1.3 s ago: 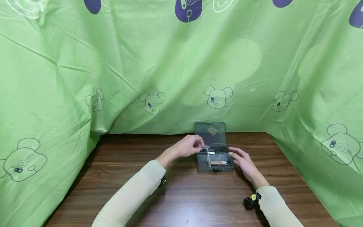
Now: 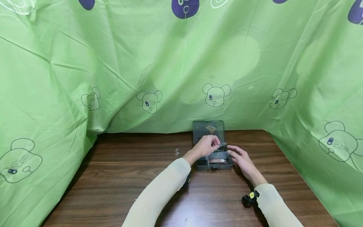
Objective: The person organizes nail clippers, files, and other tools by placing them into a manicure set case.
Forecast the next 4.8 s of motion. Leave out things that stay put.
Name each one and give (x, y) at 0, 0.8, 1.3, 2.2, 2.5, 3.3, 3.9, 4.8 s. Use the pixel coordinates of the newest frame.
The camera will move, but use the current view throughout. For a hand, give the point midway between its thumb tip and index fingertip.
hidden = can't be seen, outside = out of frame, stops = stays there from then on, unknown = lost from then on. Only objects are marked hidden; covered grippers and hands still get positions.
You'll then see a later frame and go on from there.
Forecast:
small metal piece: (177, 150) (177, 150) (177, 150) (177, 150) (177, 150) (177, 150) (177, 151) (197, 153)
left hand: (219, 147) (219, 147) (208, 145) (179, 144) (177, 148) (176, 150) (176, 151) (197, 154)

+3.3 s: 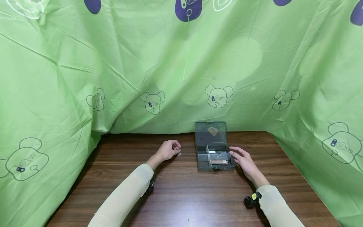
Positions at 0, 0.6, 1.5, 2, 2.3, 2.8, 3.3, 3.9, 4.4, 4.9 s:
small metal piece: (179, 151) (180, 151) (199, 154) hidden hidden hidden hidden hidden hidden hidden
small metal piece: (179, 154) (179, 154) hidden hidden hidden hidden hidden (181, 156) (193, 156) hidden
left hand: (178, 151) (178, 152) (200, 155) (202, 158) (202, 158) (192, 152) (180, 154) (180, 157) (192, 157) (202, 158)

